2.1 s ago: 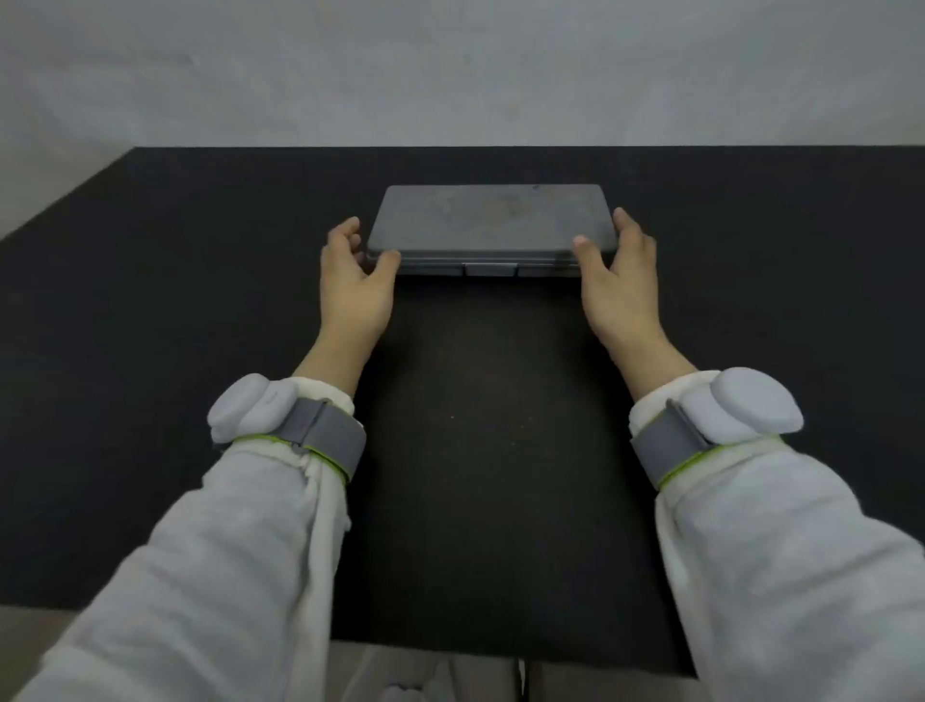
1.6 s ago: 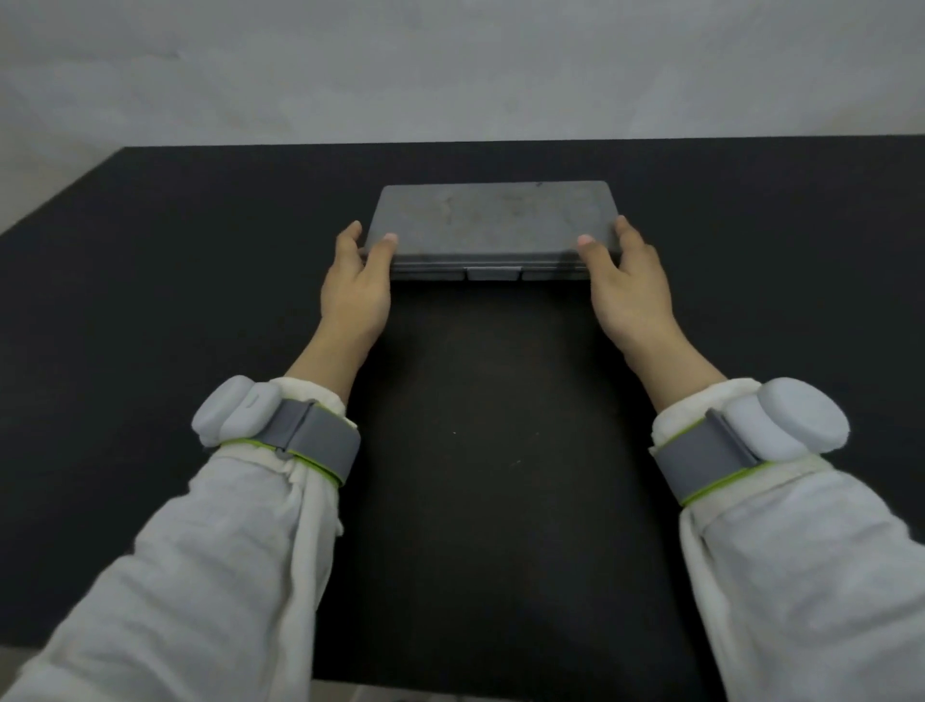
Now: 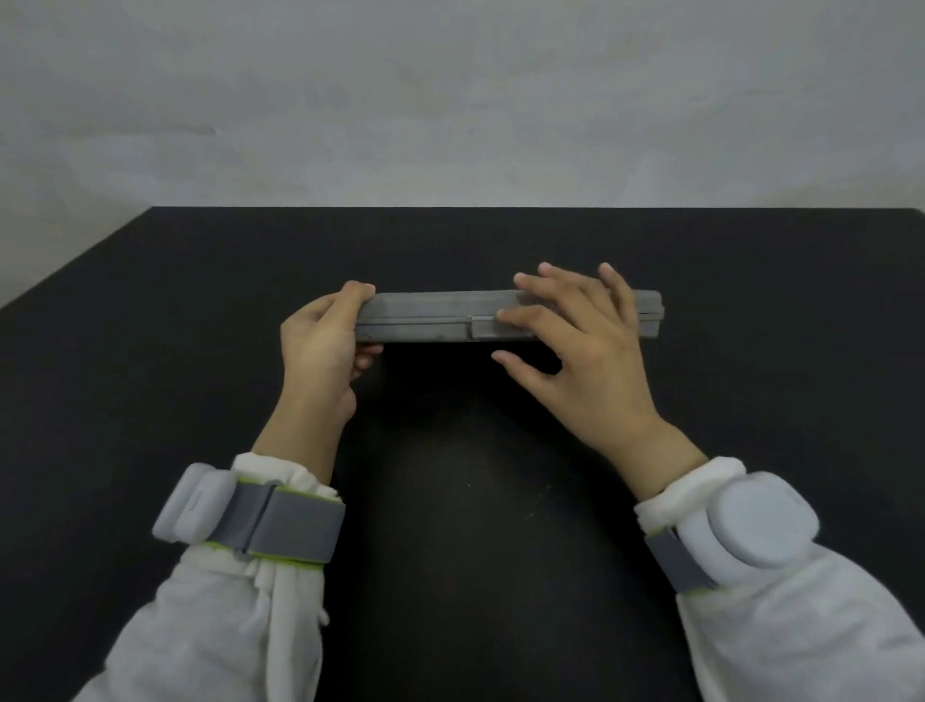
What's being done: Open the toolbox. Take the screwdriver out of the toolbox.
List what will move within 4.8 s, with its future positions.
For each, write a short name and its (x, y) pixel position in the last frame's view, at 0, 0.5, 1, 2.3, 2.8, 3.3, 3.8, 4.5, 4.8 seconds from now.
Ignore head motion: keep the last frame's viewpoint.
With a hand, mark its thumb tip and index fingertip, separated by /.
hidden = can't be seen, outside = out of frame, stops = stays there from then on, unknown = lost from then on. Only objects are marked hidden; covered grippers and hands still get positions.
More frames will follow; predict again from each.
left hand: (371, 281)/(369, 295) (372, 287)/(371, 300) (367, 287)/(366, 299) (367, 292)/(367, 305) (361, 320)/(369, 318) (371, 352)/(374, 359) (378, 355)/(375, 357) (379, 357)/(374, 345) (383, 352)/(374, 339)
right hand: (505, 348)/(509, 320) (512, 340)/(517, 336) (505, 332)/(512, 321) (528, 328)/(510, 329) (522, 275)/(502, 259) (523, 183)/(508, 164) (514, 254)/(504, 240) (503, 288)/(502, 293) (511, 303)/(510, 296)

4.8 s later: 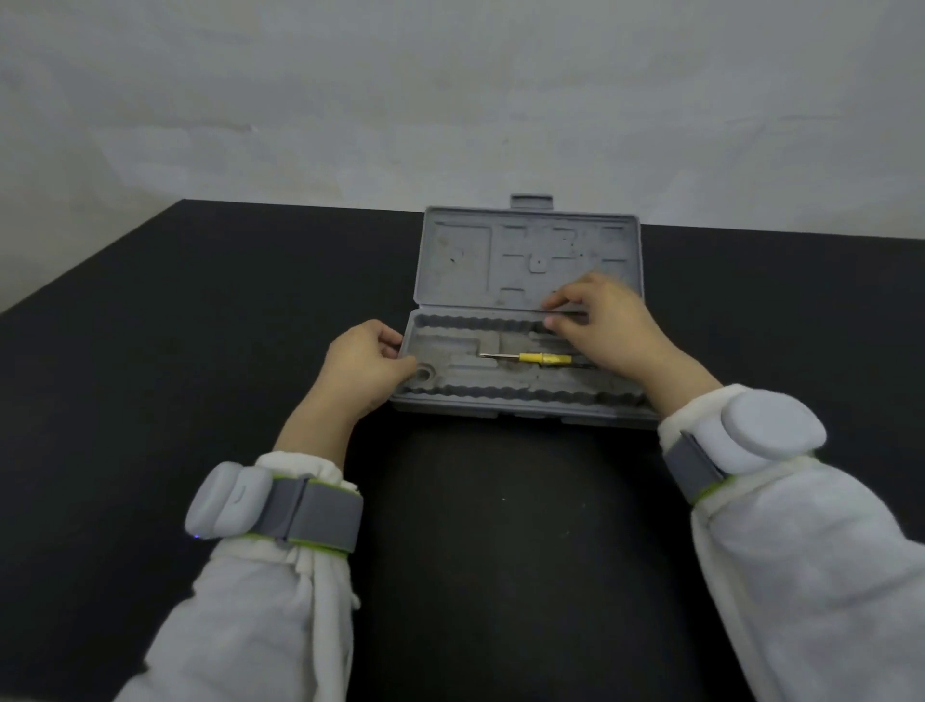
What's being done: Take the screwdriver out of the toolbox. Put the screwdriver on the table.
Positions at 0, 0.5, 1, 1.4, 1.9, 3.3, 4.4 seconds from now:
yellow screwdriver: (543, 358) (551, 363) (551, 363) (553, 366) (548, 362) (603, 308) (710, 319)
right hand: (545, 317)/(543, 309) (559, 355)/(557, 346) (553, 353)/(551, 343) (554, 351)/(555, 348) (563, 353)/(558, 344) (606, 313)/(603, 303) (697, 326)/(690, 320)

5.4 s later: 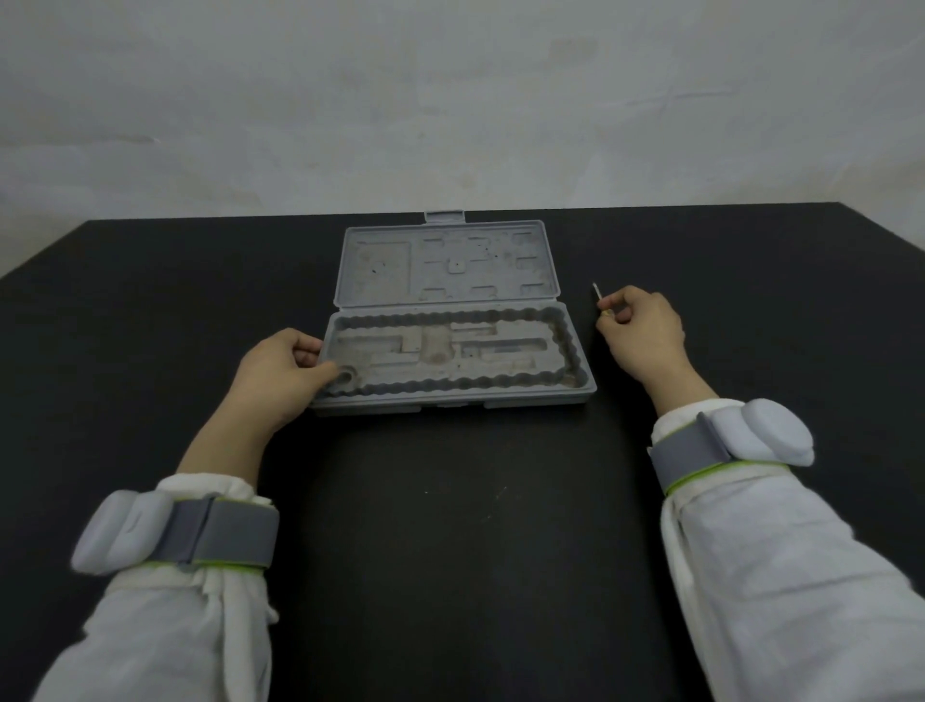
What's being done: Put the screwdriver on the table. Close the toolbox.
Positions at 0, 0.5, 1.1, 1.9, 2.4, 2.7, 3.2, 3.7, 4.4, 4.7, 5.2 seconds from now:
gray plastic toolbox: (451, 317) (452, 317) (448, 318) (455, 309) (451, 319) (452, 347) stops
left hand: (339, 365)/(329, 351) (340, 365)/(328, 352) (345, 363)/(329, 350) (342, 363)/(330, 349) (314, 340)/(331, 353) (285, 324)/(318, 340) (337, 340)/(328, 314) (341, 350)/(325, 311) (341, 351)/(329, 310) (341, 352)/(327, 311) (330, 350)/(325, 322)
right hand: (603, 314)/(598, 305) (616, 295)/(611, 287) (545, 262)/(548, 253) (566, 252)/(567, 237) (621, 236)/(584, 250) (625, 256)/(573, 286) (573, 324)/(557, 308) (567, 327)/(548, 315) (444, 411)/(440, 356) (444, 408)/(440, 358) (515, 331)/(546, 298)

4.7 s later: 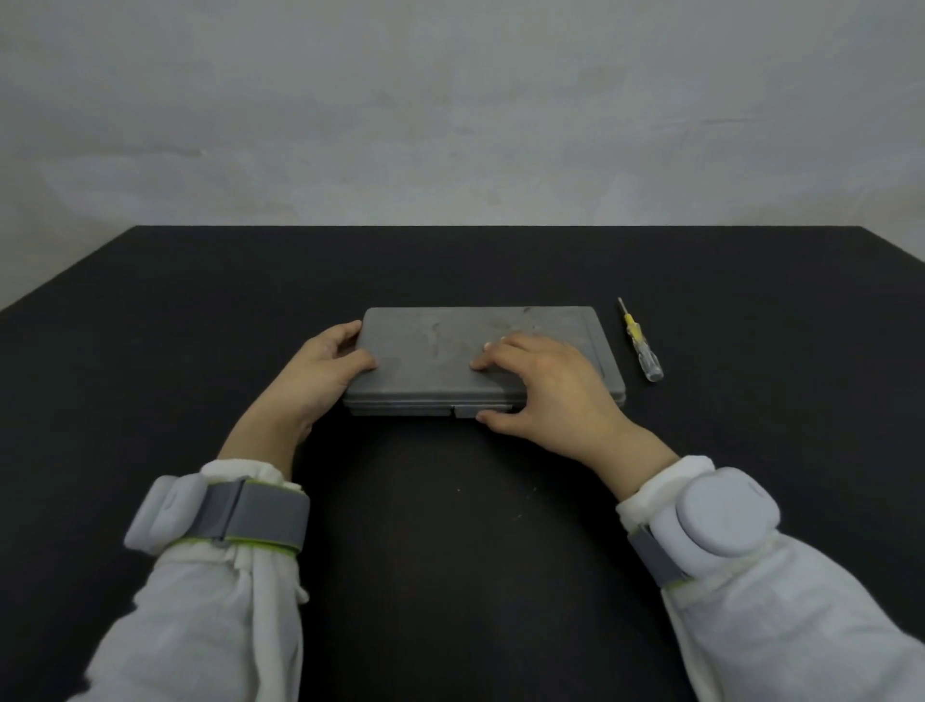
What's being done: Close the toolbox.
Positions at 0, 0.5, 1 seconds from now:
gray plastic toolbox: (483, 359) (483, 358) (483, 334)
right hand: (476, 411)/(473, 363) (546, 339)/(575, 310) (586, 330)/(590, 300)

